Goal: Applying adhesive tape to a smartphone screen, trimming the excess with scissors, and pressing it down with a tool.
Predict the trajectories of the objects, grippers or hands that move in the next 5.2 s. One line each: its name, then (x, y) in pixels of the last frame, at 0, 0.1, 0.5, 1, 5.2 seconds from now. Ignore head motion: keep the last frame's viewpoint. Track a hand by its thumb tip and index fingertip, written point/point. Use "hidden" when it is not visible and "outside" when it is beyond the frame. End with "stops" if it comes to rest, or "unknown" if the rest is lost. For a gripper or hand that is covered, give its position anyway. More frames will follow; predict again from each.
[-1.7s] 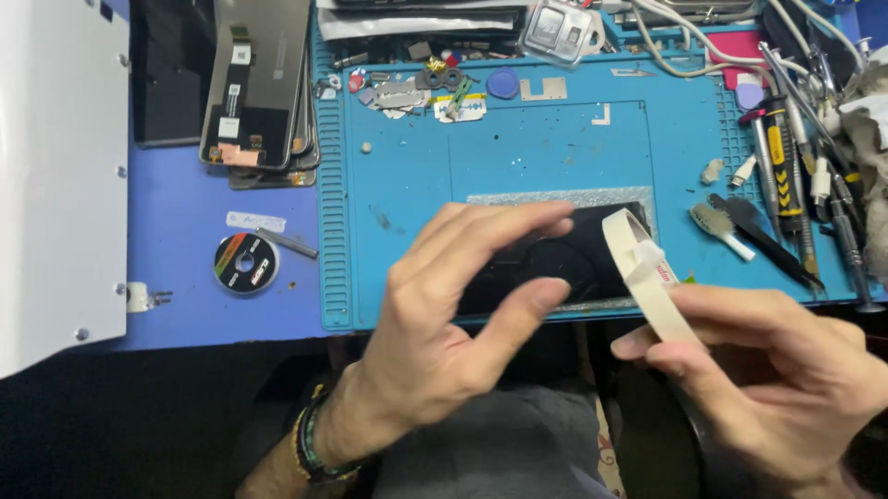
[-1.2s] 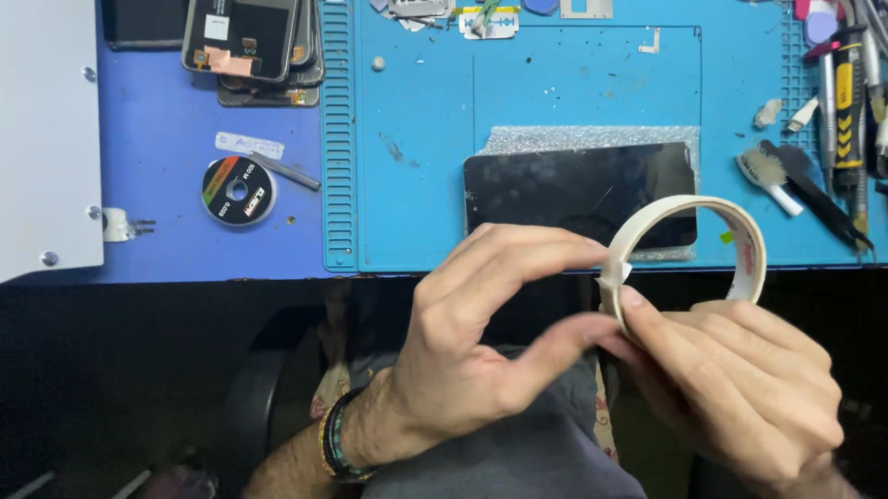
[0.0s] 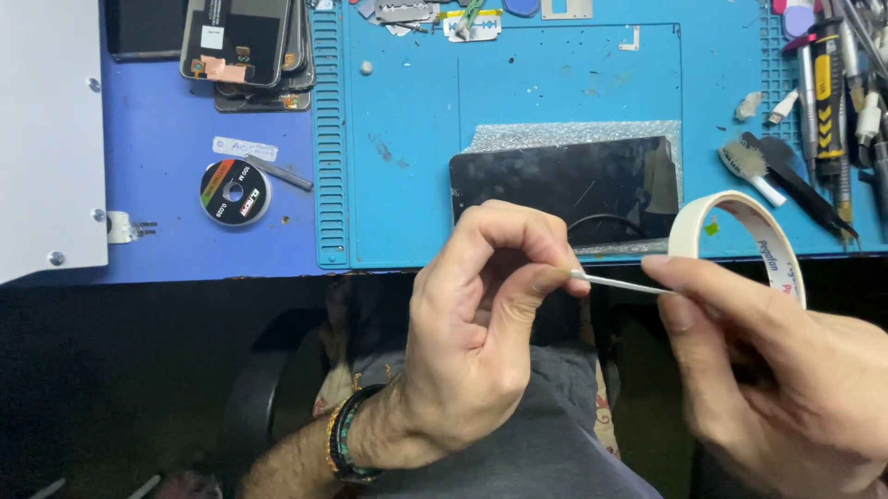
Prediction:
roll of masking tape: (738, 261) (743, 260) (753, 272) (762, 278) (780, 136)
strip of masking tape: (620, 284) (621, 276) (603, 287) (624, 307) (575, 186)
left hand: (556, 252)/(558, 260) (552, 246)/(553, 251) (580, 337)/(556, 233) (600, 296)/(586, 287) (444, 147)/(428, 163)
right hand: (681, 290)/(666, 251) (677, 289)/(664, 260) (657, 301)/(652, 272) (664, 333)/(645, 278) (750, 166)/(696, 131)

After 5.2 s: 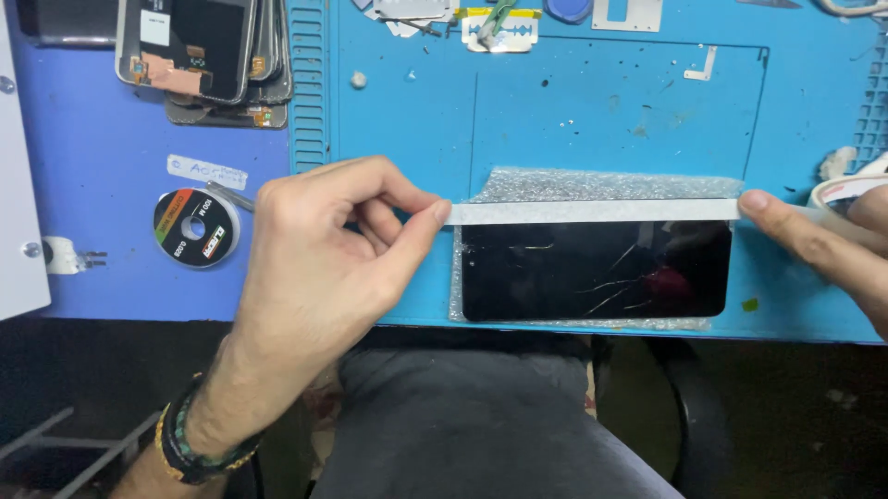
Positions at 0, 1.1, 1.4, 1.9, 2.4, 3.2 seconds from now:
roll of masking tape: (857, 205) outside outside outside outside (790, 331)
strip of masking tape: (594, 212) (509, 200) (511, 199) (537, 201) (628, 208) (628, 208)
left hand: (441, 201)/(419, 225) (763, 209)/(754, 207) (767, 207)/(756, 214) (782, 208)/(751, 239) (877, 237)/outside (510, 324)/(468, 363)
right hand: (809, 231)/(753, 177) (794, 226)/(798, 231) (797, 218)/(834, 272) (821, 300)/(809, 272) (852, 342)/outside (686, 360)/(690, 315)

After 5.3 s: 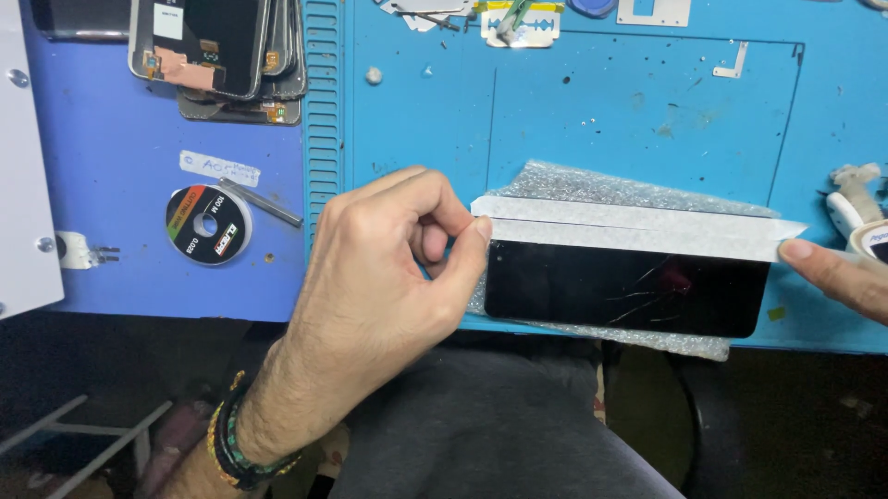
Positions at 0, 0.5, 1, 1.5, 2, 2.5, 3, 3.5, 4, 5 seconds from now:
roll of masking tape: hidden (872, 245) outside outside outside outside outside outside (848, 469) (886, 273)
strip of masking tape: (633, 240) (636, 238) (631, 239) (513, 228) (509, 225) (531, 223) (548, 229) (643, 236) stops
left hand: (481, 221)/(447, 257) (481, 220)/(447, 253) (466, 214)/(433, 256) (825, 240)/(853, 236) (813, 256)/(809, 251) (812, 249)/(796, 255) (815, 231)/(865, 229) outside (689, 455)/(689, 466) (474, 270)/(447, 312)

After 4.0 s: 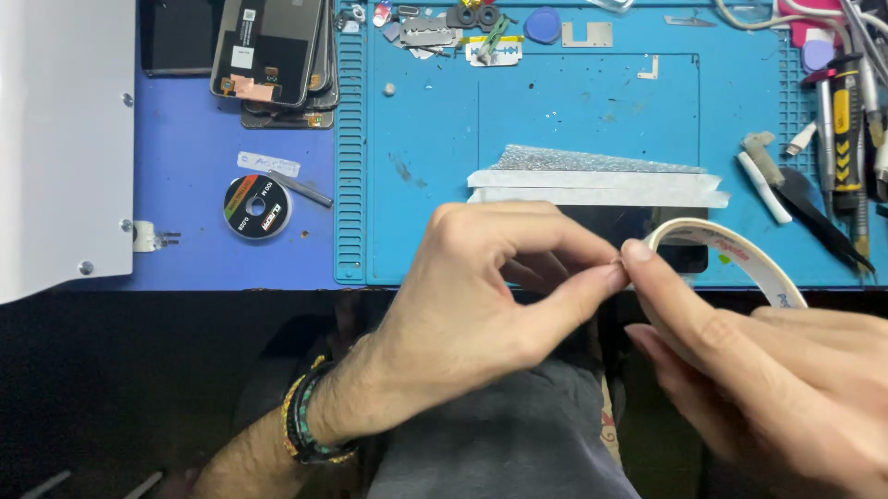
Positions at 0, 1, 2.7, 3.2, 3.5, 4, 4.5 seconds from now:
roll of masking tape: (724, 274) (810, 239) (798, 221) (800, 216) (801, 213) (803, 206) (826, 229)
strip of masking tape: hidden (614, 237) (600, 222) (590, 201) (588, 203) (584, 219) (680, 218)
left hand: (616, 272)/(619, 281) (465, 213)/(447, 236) (466, 208)/(456, 226) (466, 212)/(457, 226) (462, 214)/(453, 226) (455, 207)/(434, 239) (688, 213)/(677, 207)
right hand: (656, 322)/(627, 248) (762, 251)/(775, 249) (735, 232)/(754, 191) unknown

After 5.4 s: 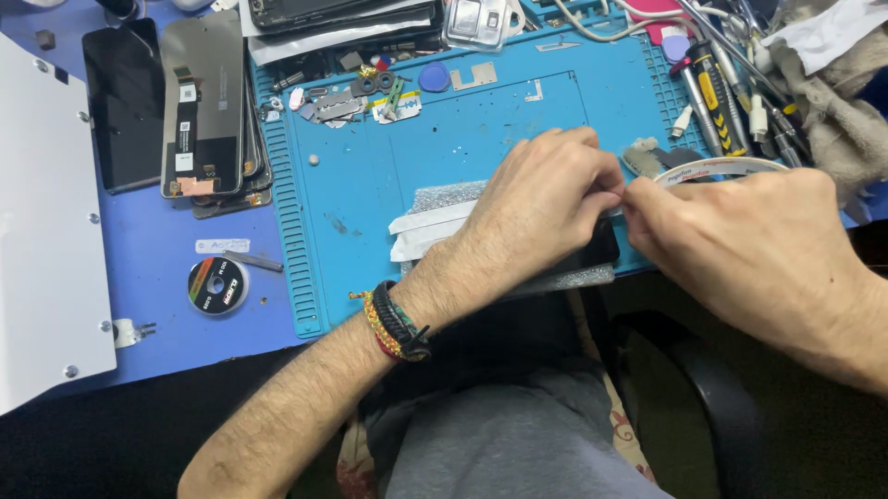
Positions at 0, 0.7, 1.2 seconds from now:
roll of masking tape: (724, 183) (743, 239) (643, 314)
strip of masking tape: (423, 251) (431, 247) (483, 239)
left hand: (614, 198)/(608, 202) (599, 187)/(598, 204) (578, 340)/(570, 321)
right hand: (637, 196)/(677, 228) (660, 283)/(651, 256) (615, 366)/(567, 305)

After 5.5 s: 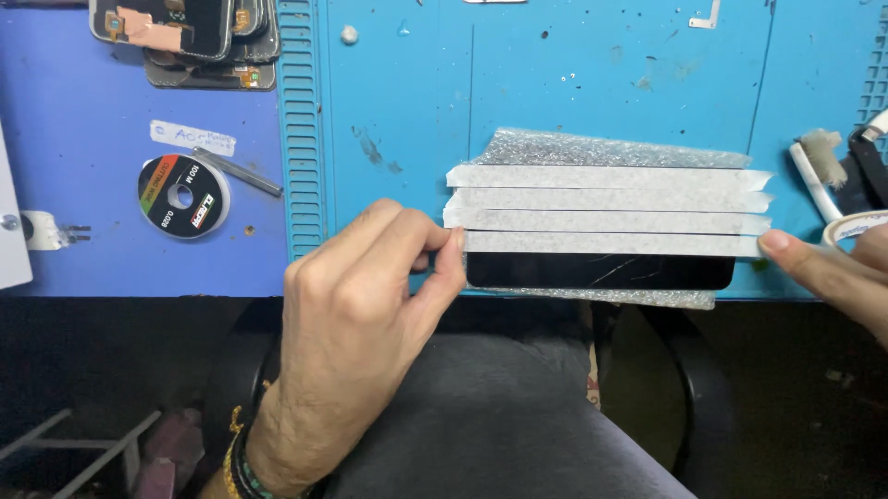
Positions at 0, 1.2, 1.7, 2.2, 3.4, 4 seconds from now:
roll of masking tape: hidden outside outside outside (853, 314) (841, 336)
strip of masking tape: (610, 244) (522, 249) (539, 256) (611, 283) stops
left hand: (450, 226)/(424, 269) (785, 246)/(760, 241) (776, 252)/(764, 248) (813, 283)/outside (461, 337)/(466, 352) (633, 332)/(600, 350)

